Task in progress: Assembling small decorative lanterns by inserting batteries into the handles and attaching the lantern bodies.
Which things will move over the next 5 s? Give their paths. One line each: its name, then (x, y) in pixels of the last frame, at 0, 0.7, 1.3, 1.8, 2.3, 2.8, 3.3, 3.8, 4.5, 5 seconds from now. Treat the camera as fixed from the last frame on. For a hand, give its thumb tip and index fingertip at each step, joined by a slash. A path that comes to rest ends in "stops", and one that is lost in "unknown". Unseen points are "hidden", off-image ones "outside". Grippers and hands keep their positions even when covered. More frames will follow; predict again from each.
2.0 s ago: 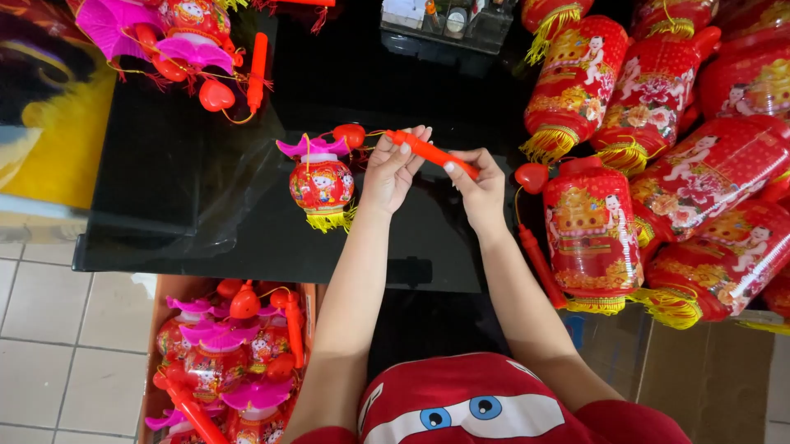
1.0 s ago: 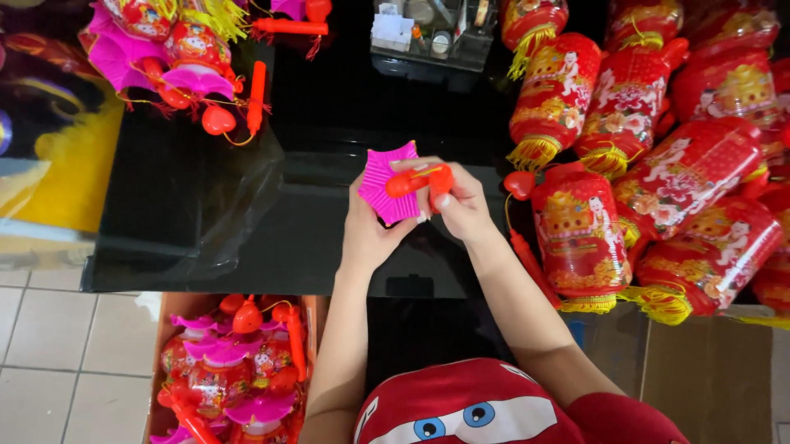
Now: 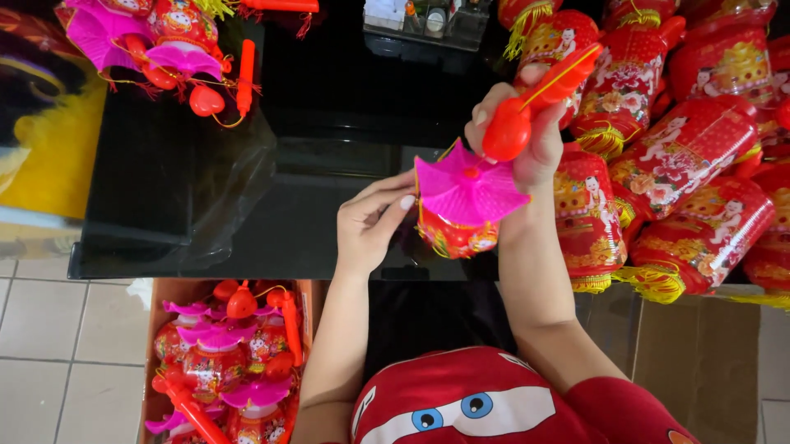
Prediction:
small red lantern with pink roof: (462, 216) (439, 196) (352, 181) (299, 191) stops
red plastic handle tube: (553, 86) (527, 88) (445, 175) (441, 198) (436, 180) (440, 178) (439, 176) (457, 143) (389, 227) (451, 143)
blue and white battery: hidden hidden hidden hidden hidden hidden hidden (414, 177) (416, 164) (408, 158)
left hand: (416, 201)/(419, 193) (427, 233)/(402, 166) (369, 197)/(321, 178) (422, 169)/(429, 162) (423, 166)/(422, 157) (409, 161)/(412, 150) (395, 152)/(403, 149) (401, 151)/(418, 160) (398, 150)/(416, 157) (387, 144)/(406, 151)
right hand: (583, 102)/(493, 99) (533, 100)/(514, 56) (435, 161)/(426, 149) (440, 179)/(423, 179) (425, 190)/(432, 169) (437, 186)/(447, 173) (441, 189)/(451, 180) (459, 130)/(460, 126) (376, 245)/(378, 240) (440, 144)/(457, 119)

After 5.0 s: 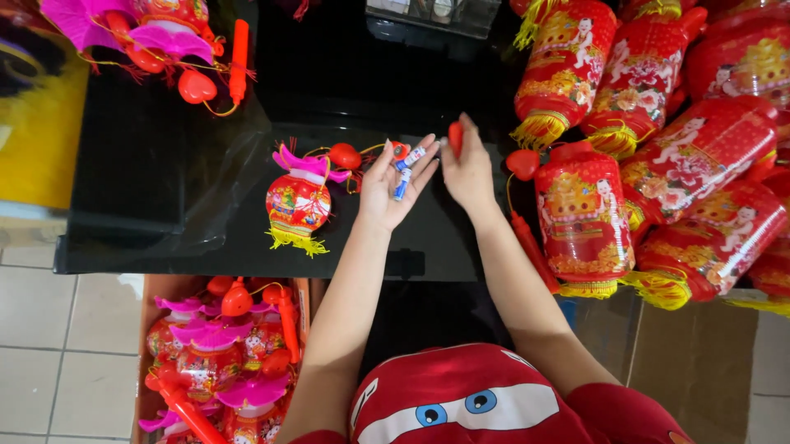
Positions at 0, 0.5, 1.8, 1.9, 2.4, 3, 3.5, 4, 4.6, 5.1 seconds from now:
red plastic handle tube: (456, 139) (449, 162) (450, 191) (450, 191) (450, 191) (456, 150) (450, 158) (444, 166) (434, 171) (429, 170)
blue and white battery: (411, 158) (415, 160) (414, 147) (427, 114) (434, 100) (441, 98) stops
blue and white battery: (402, 184) (407, 181) (415, 154) (425, 125) (428, 110) (420, 133) stops
left hand: (389, 140)/(408, 147) (388, 141)/(407, 145) (371, 143)/(390, 137) (369, 142)/(388, 136) (401, 149)/(408, 139) (396, 147)/(403, 132) (401, 152)/(404, 135) (400, 151)/(404, 134) (396, 150)/(400, 134) (395, 149)/(397, 134)
right hand: (444, 141)/(463, 114) (437, 159)/(447, 134) (413, 157)/(411, 142) (430, 128)/(428, 109) (427, 112)/(435, 89) (461, 151)/(483, 111) (450, 169)/(486, 148) (445, 176)/(469, 175) (432, 184)/(450, 173) (429, 182)/(442, 174)

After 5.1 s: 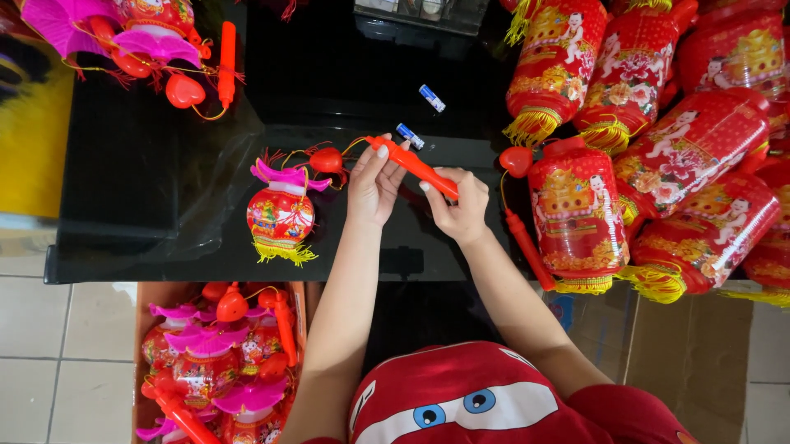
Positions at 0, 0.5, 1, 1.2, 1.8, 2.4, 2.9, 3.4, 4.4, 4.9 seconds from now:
small red lantern with pink roof: (280, 215) (280, 215) (280, 215) (280, 215) (280, 215) (280, 215) (280, 215) (280, 215) (391, 216) (338, 237)
red plastic handle tube: (422, 170) (420, 171) (417, 168) (416, 169) (415, 169) (415, 170) (413, 169) (419, 172) (444, 164) (384, 175)
left hand: (387, 150)/(389, 135) (384, 149)/(384, 136) (383, 150)/(380, 140) (382, 148)/(381, 138) (384, 150)/(382, 138) (380, 149)/(379, 136) (383, 149)/(384, 134) (392, 154)/(391, 135) (427, 243)/(318, 183) (364, 265)/(310, 216)
right hand: (423, 182)/(435, 174) (425, 185)/(440, 175) (425, 185)/(439, 171) (425, 183)/(438, 173) (431, 182)/(439, 183) (414, 187)/(432, 166) (415, 183)/(427, 170) (419, 179)/(426, 172) (482, 113)/(491, 149) (426, 178)/(386, 179)

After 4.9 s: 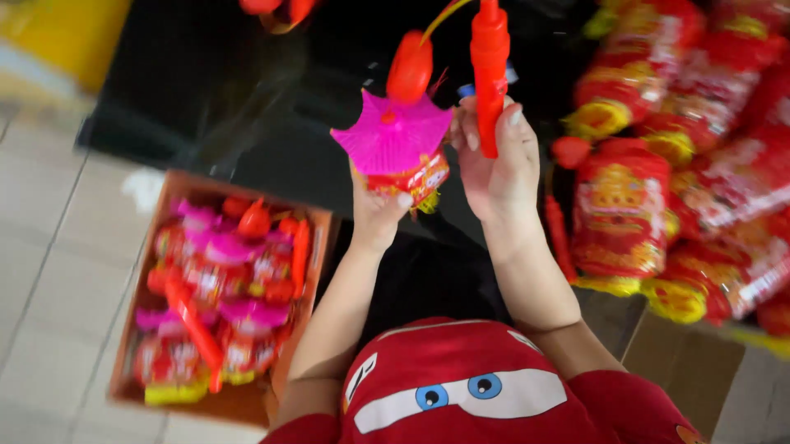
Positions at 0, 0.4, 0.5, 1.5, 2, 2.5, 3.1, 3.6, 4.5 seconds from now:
small red lantern with pink roof: (401, 160) (257, 251) (246, 264) (278, 282) stops
red plastic handle tube: (490, 89) (320, 216) (306, 238) hidden hidden hidden hidden hidden hidden
small red lantern with pink roof: hidden hidden hidden hidden hidden hidden outside (450, 99) (526, 133)
red plastic handle tube: hidden hidden hidden hidden hidden hidden hidden (511, 208) (585, 175)
left hand: (415, 199)/(372, 139) (271, 256)/(224, 234) (261, 267)/(217, 252) (310, 76)/(221, 23) unknown
right hand: (519, 111)/(469, 110) (326, 229)/(314, 218) (310, 246)/(299, 233) (383, 171)/(380, 165) (452, 144)/(459, 130) (457, 134)/(464, 118) (445, 136)/(474, 111) (484, 189)/(561, 68) (602, 142)/(612, 128)

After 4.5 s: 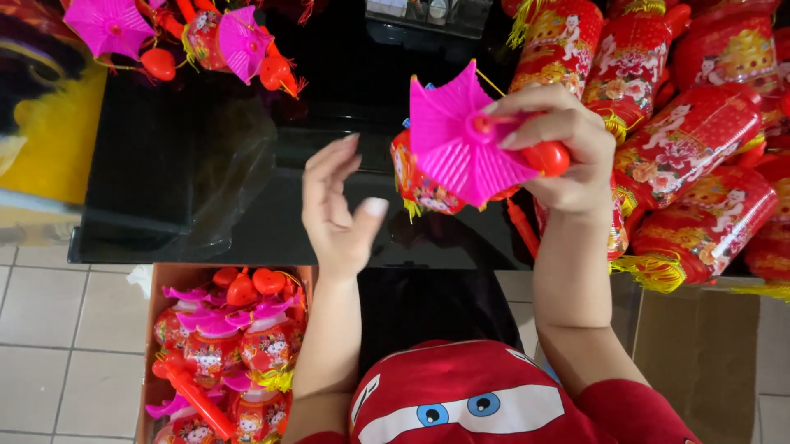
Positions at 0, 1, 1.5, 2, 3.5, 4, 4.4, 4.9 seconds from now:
small red lantern with pink roof: (442, 166) (439, 148) (462, 115) (475, 136) (490, 184) (448, 183) (424, 183) (410, 169)
red plastic handle tube: (504, 192) (499, 179) (514, 175) (529, 170) hidden hidden hidden (496, 198)
left hand: (376, 196)/(346, 148) (460, 173)/(419, 143) (409, 204)/(405, 197) (441, 193)/(433, 154) (424, 204)/(426, 191) (459, 253)/(418, 137) (447, 233)/(426, 162) (430, 215)/(413, 171)
right hand: (510, 160)/(512, 147) (484, 132)/(487, 99) (522, 108)/(530, 74) (538, 120)/(560, 85) (558, 160)/(577, 143) (503, 164)/(492, 152) (473, 176)/(481, 143) (496, 199)/(491, 172)

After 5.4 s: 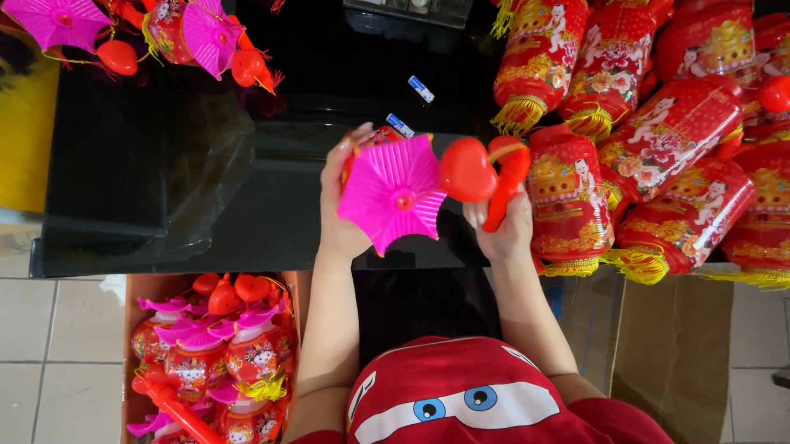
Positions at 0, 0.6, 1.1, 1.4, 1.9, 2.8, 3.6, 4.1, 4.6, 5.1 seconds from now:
small red lantern with pink roof: (390, 183) (407, 204) (374, 185) (354, 178) (300, 189) stops
red plastic handle tube: (504, 195) (539, 209) (461, 185) (447, 182) (442, 180) (432, 165) (429, 167) (427, 167) (430, 168) (437, 158)
left hand: (400, 207)/(350, 145) (417, 229)/(392, 230) (405, 209)/(355, 183) (385, 193)/(314, 172) (429, 153)/(434, 133) (394, 146)/(396, 132) (392, 147)/(394, 131) (394, 149)/(395, 132) (387, 149)/(390, 135) (366, 142)/(369, 130)
right hand: (523, 195)/(490, 191) (560, 223)/(524, 197) (470, 174)/(447, 178) (453, 177)/(435, 171) (449, 183)/(432, 173) (451, 183)/(452, 168) (447, 183)/(445, 166) (445, 184)/(449, 166) (446, 187)/(457, 155) (448, 183)/(465, 165)

